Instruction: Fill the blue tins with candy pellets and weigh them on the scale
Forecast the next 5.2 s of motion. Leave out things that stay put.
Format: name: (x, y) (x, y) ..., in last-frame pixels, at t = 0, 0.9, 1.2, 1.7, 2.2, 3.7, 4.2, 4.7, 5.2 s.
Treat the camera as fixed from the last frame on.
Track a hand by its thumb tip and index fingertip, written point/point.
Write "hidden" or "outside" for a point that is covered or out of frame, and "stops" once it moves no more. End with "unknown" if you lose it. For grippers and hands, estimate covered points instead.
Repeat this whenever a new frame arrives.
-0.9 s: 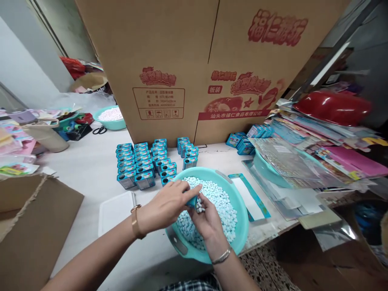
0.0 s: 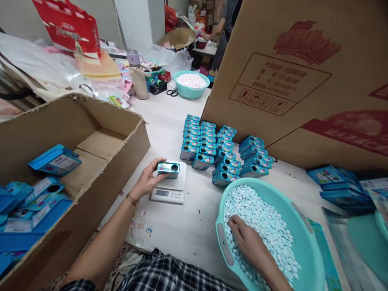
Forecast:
blue candy tin: (169, 169) (169, 170) (169, 170) (169, 170) (169, 170) (169, 170) (169, 170) (183, 173) (252, 203)
left hand: (167, 174)/(165, 161) (136, 189)/(135, 184) (144, 186)/(142, 180) (153, 178)/(149, 169) (166, 177)/(160, 158) (148, 176)/(146, 166) (170, 174)/(171, 154) (188, 178)/(189, 169) (257, 210)/(271, 206)
right hand: (233, 224)/(229, 225) (189, 194)/(189, 190) (203, 187)/(207, 191) (239, 220)/(239, 219) (239, 182)/(246, 184) (268, 194)/(276, 194) (275, 202)/(279, 203) (267, 217)/(264, 208) (270, 210)/(272, 209)

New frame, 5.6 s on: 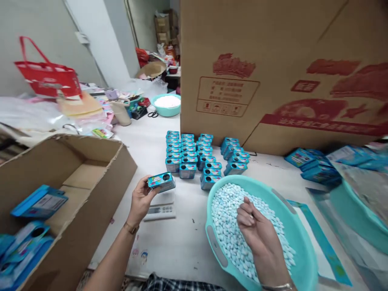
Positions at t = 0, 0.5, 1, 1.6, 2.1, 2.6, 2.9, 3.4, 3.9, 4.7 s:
blue candy tin: (161, 182) (155, 188) stops
left hand: (160, 187)/(155, 178) (137, 196)/(130, 182) (128, 198)/(126, 190) (134, 199)/(134, 192) (133, 201)/(133, 194) (133, 201)/(133, 194) (133, 201)/(133, 195) (131, 203)/(131, 197) (128, 202)/(127, 196) (136, 197)/(134, 186)
right hand: (244, 203)/(247, 199) (219, 190)/(219, 188) (175, 178)/(175, 184) (158, 184)/(158, 179) (155, 184)/(159, 180) (166, 172)/(169, 169) (164, 169)/(166, 176) (157, 183)/(152, 183) (200, 164)/(204, 162) (157, 181)/(160, 184)

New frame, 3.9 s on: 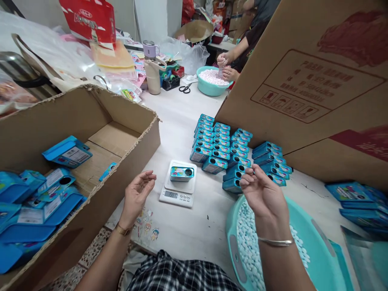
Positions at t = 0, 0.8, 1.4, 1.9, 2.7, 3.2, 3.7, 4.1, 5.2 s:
blue candy tin: (181, 173) (181, 173) (184, 174) (183, 174) (195, 178) (212, 175) (217, 166) (219, 177) (214, 170)
left hand: (154, 180)/(151, 172) (165, 179)/(163, 166) (183, 183)/(189, 163) (183, 182)/(186, 165) (196, 178)/(192, 174) (228, 183)/(204, 164) (231, 180)/(210, 169) (229, 187)/(218, 177) outside
right hand: (251, 168)/(253, 166) (191, 169)/(191, 173) (235, 183)/(234, 190) (278, 217)/(274, 227) (246, 187)/(240, 192) (267, 199)/(261, 204) (238, 187)/(236, 190) unknown

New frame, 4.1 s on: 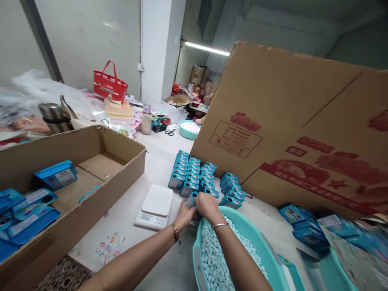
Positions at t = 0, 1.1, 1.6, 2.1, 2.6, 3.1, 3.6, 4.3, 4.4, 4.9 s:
blue candy tin: (192, 200) (188, 192) stops
blue candy tin: hidden hidden (60, 175) (156, 177) (237, 241) (231, 233) (230, 229) (222, 274) (220, 274) (202, 225)
blue candy tin: hidden hidden hidden (145, 193) (219, 254) (204, 248) (192, 222) (214, 244) (213, 242) (202, 208)
left hand: (198, 206)/(191, 200) (34, 184)/(51, 167) (83, 166)/(82, 161) (142, 196)/(154, 160) (211, 259)/(229, 225) (200, 261)/(210, 214) (189, 214)/(195, 215) (211, 249)/(214, 258) (210, 243)/(212, 243) (213, 221)/(205, 207)

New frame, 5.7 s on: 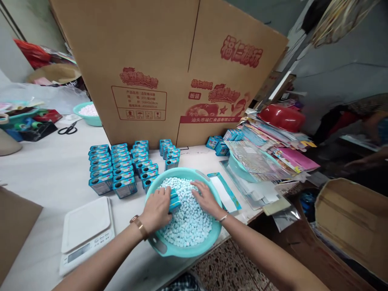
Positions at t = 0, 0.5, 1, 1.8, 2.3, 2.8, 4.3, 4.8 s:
blue candy tin: (173, 205) (178, 201) (170, 196) (171, 196) (178, 210) (177, 196) (176, 194) (161, 214)
blue candy tin: (172, 196) (175, 192) (166, 189) (167, 188) (177, 201) (173, 188) (175, 185) (161, 198)
left hand: (169, 213)/(172, 189) (176, 209)/(175, 190) (175, 202)/(167, 181) (173, 201)/(169, 182) (170, 216)/(174, 200) (176, 206)/(171, 186) (179, 202)/(174, 185) (168, 220)/(158, 192)
right hand: (192, 192)/(188, 186) (186, 180)/(184, 184) (180, 171)/(179, 175) (178, 167)/(172, 174) (193, 192)/(195, 192) (185, 174)/(185, 177) (183, 171)/(177, 176) (183, 198)/(182, 189)

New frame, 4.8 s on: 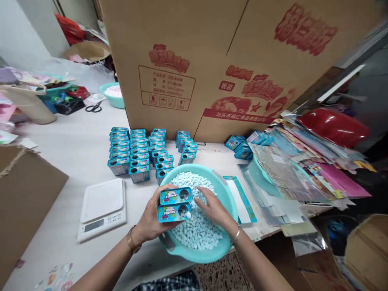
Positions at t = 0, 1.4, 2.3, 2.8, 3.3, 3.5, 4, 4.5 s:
blue candy tin: (174, 213) (194, 206) (192, 213) (89, 210) (79, 216) (51, 243) (123, 255) (127, 252)
blue candy tin: (176, 196) (195, 193) (194, 198) (94, 193) (88, 199) stops
left hand: (181, 220)/(174, 188) (194, 209)/(196, 188) (197, 224)/(192, 190) (99, 215)/(91, 189) (87, 219)/(76, 193) (64, 245)/(56, 225) (129, 265)/(127, 246) (65, 254)/(53, 239)
right hand: (196, 198)/(195, 187) (225, 181)/(222, 182) (217, 181)/(218, 184) (216, 191)/(219, 192) (188, 189)/(191, 185) (175, 196)/(178, 183) (194, 188)/(195, 188) (215, 189)/(216, 190)

